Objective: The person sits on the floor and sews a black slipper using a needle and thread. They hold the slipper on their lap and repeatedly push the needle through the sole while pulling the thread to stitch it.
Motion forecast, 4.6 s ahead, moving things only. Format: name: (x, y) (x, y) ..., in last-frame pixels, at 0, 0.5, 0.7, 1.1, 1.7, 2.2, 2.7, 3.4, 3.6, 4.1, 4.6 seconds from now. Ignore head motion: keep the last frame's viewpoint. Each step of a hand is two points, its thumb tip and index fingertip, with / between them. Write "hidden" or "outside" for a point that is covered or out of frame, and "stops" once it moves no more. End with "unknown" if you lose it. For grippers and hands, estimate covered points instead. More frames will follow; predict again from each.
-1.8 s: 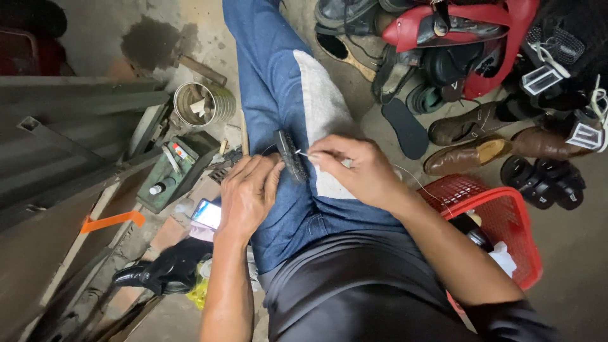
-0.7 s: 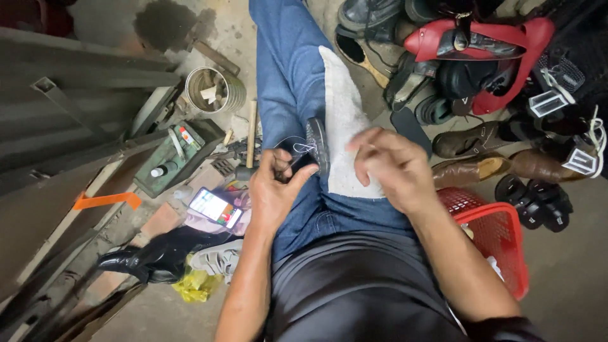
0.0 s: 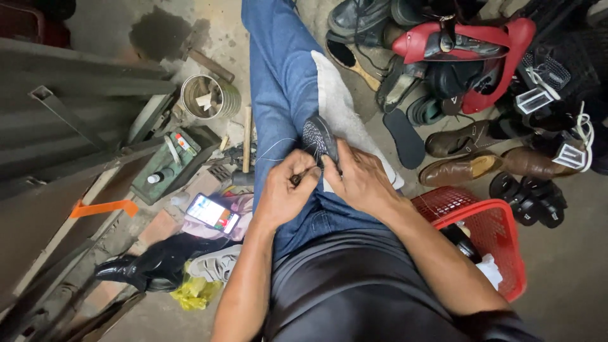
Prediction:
black slipper sole with white stitching: (320, 141) (323, 141) (323, 140) (323, 139) (325, 143) (319, 143) (321, 145) (366, 207) (381, 204) (530, 222) (423, 184)
sewing awl needle with handle: (299, 177) (302, 157) (291, 168) (131, 230) (302, 166) (300, 177) (308, 178) (303, 251) (317, 248) hidden hidden
white thread: (283, 150) (310, 144) (310, 146) (217, 180) (310, 152) (310, 152) (311, 156) (362, 210) (381, 209) (540, 231) (427, 173)
white towel: (342, 114) (342, 114) (342, 114) (342, 114) (342, 114) (342, 114) (342, 114) (342, 114) (342, 114) (342, 114) (375, 158)
left hand: (319, 173)/(316, 174) (312, 145)/(308, 143) (310, 160)/(311, 160) (81, 214)/(93, 210) (312, 161)/(316, 154) (307, 163)/(314, 153) (308, 168)/(315, 155) (333, 256)/(324, 246) (351, 256)/(340, 244) (391, 203)/(375, 177) (314, 186)/(305, 193)
right hand: (325, 157)/(334, 163) (325, 154)/(337, 160) (324, 156)/(337, 161) (333, 156)/(342, 147) (331, 172)/(351, 168) (408, 125)/(387, 139) (322, 169)/(336, 170) (418, 221)/(397, 213) (423, 244)/(409, 201) (604, 241)/(586, 210) (454, 182)/(443, 165)

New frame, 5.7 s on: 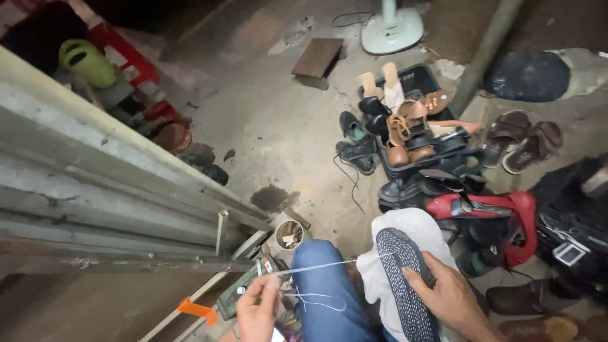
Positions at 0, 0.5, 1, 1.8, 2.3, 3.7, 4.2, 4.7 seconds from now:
black slipper sole with white stitching: (409, 285) (391, 288) (406, 285) (413, 287) (415, 286) (359, 298) stops
sewing awl needle with handle: (280, 294) (320, 284) (381, 269) (395, 271) (395, 268) (340, 274) stops
white thread: (318, 267) (333, 268) (358, 264) (368, 260) (365, 260) (367, 266) (367, 273) (360, 276)
left hand: (275, 284)/(280, 280) (326, 289)/(322, 269) (376, 288)/(383, 269) (383, 291)/(394, 270) (384, 288)/(395, 269) (340, 276)/(345, 275) (343, 273)/(347, 284) (342, 273)/(340, 290)
right hand: (409, 275)/(411, 270) (392, 276)/(404, 261) (416, 279)/(409, 267) (422, 288)/(420, 276) (421, 284)/(426, 277) (408, 248)/(409, 236) (375, 266)/(372, 268) (373, 284)/(366, 286)

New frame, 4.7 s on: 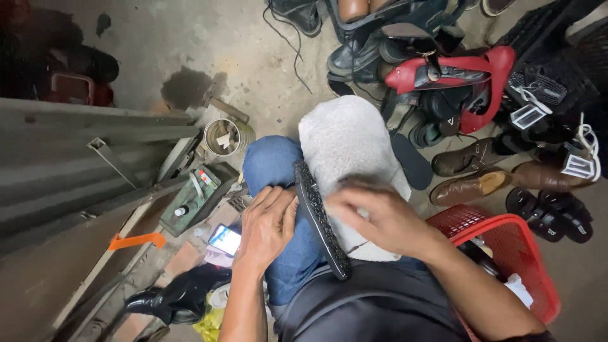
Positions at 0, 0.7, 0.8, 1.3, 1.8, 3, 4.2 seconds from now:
black slipper sole with white stitching: (321, 219) (323, 218) (323, 218) (326, 217) (320, 215) (338, 219) (326, 221)
sewing awl needle with handle: (296, 195) (300, 191) (301, 190) (263, 207) (257, 213) (302, 200) (296, 203)
white thread: (321, 193) (317, 186) (318, 186) (285, 193) (287, 194) (306, 179) (305, 190)
left hand: (298, 193)/(297, 209) (298, 192)/(303, 198) (301, 191)/(304, 198) (296, 200)/(252, 175) (279, 216)/(262, 195) (313, 196)/(312, 191) (305, 207)/(299, 183)
right hand: (338, 205)/(329, 207) (328, 193)/(309, 171) (336, 193)/(312, 170) (331, 189)/(307, 172) (355, 227)/(337, 186) (337, 215)/(337, 177) (328, 240)/(353, 240)

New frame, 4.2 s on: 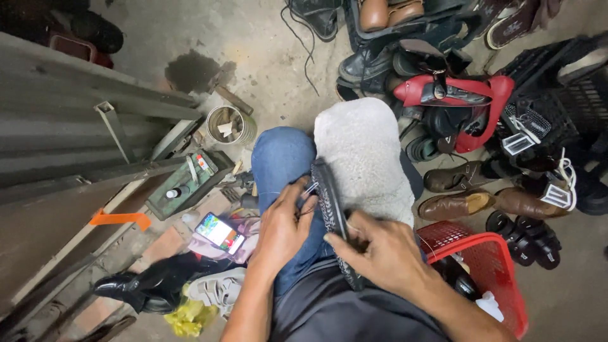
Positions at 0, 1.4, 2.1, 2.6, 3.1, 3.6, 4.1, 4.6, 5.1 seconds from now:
black slipper sole with white stitching: (334, 220) (341, 215) (368, 205) (403, 188) (407, 185) (409, 186) (409, 186) (410, 187) (395, 216)
sewing awl needle with handle: (302, 199) (312, 210) (315, 208) (313, 199) (338, 190) (341, 190) (343, 189) (343, 188) (337, 191)
white thread: (311, 187) (295, 194) (284, 197) (279, 197) (286, 199) (294, 197) (296, 196) (299, 194) (320, 185)
left hand: (311, 204)/(306, 180) (311, 203)/(324, 186) (323, 204)/(326, 181) (323, 194)/(327, 181) (331, 211)/(337, 191) (335, 212)/(342, 191) (335, 213)/(344, 191) (335, 213)/(344, 190) (317, 213)/(335, 192)
right hand: (333, 240)/(358, 242) (386, 187)/(388, 206) (398, 255)/(398, 223) (393, 211)/(393, 193) (403, 196)/(401, 206) (405, 197)/(400, 204) (404, 199)/(402, 201) (403, 200)/(400, 202) (376, 225)/(383, 198)

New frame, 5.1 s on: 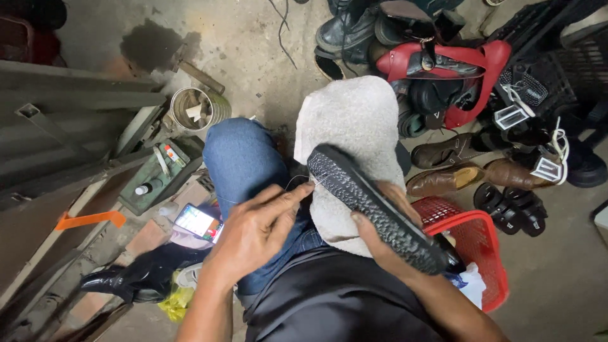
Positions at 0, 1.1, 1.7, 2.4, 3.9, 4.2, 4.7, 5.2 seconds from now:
black slipper sole with white stitching: (375, 207) (304, 227) (306, 215) (311, 216) (319, 212) (320, 214) (323, 212) (313, 216)
sewing awl needle with handle: (310, 186) (281, 192) (280, 185) (249, 204) (243, 216) (283, 198) (270, 210) (91, 277)
white thread: (290, 181) (316, 197) (303, 181) (273, 188) (280, 190) (290, 179) (295, 183) (198, 209)
left hand: (289, 213)/(308, 188) (281, 199)/(284, 190) (281, 184)/(286, 183) (265, 203)/(250, 212) (263, 203)/(268, 199) (289, 187)/(294, 179) (284, 212)/(288, 217) (64, 254)/(71, 268)
right hand: (356, 217)/(362, 188) (326, 218)/(325, 210) (317, 193)/(305, 172) (330, 217)/(324, 212) (318, 213)/(324, 183) (322, 214)/(326, 181) (326, 212)/(332, 178) (334, 218)/(340, 197)

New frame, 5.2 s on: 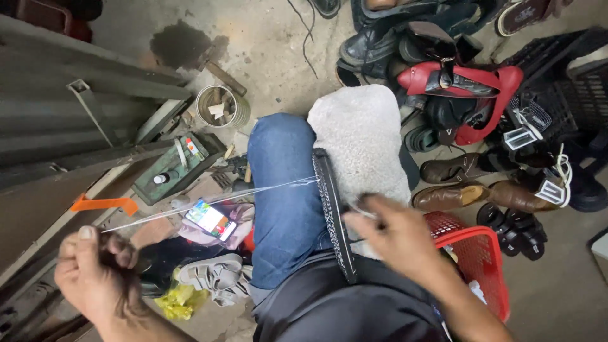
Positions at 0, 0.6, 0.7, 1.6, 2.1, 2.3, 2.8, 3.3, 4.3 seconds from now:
black slipper sole with white stitching: (333, 215) (337, 210) (338, 209) (391, 178) (403, 174) (402, 176) (395, 188) (349, 209) (317, 221)
sewing awl needle with handle: (112, 255) (308, 200) (308, 202) (331, 200) (343, 174) (346, 173) (340, 174) (328, 172) (305, 180)
white thread: (219, 199) (311, 185) (306, 185) (283, 189) (296, 182) (298, 183) (299, 181) (311, 179) (334, 175)
left hand: (90, 229)/(95, 243) (309, 197)/(314, 177) (306, 201)/(318, 178) (339, 188)/(348, 175) (334, 201)/(341, 172) (335, 200)/(345, 175) (323, 202)/(341, 175) (312, 185)/(329, 178) (306, 179)/(315, 188)
right hand: (355, 217)/(360, 199) (357, 206)/(352, 180) (355, 213)/(351, 190) (388, 205)/(392, 197) (401, 187)/(393, 191) (398, 189)/(391, 194) (386, 207)/(383, 203) (347, 222)/(355, 184) (363, 177)/(366, 178)

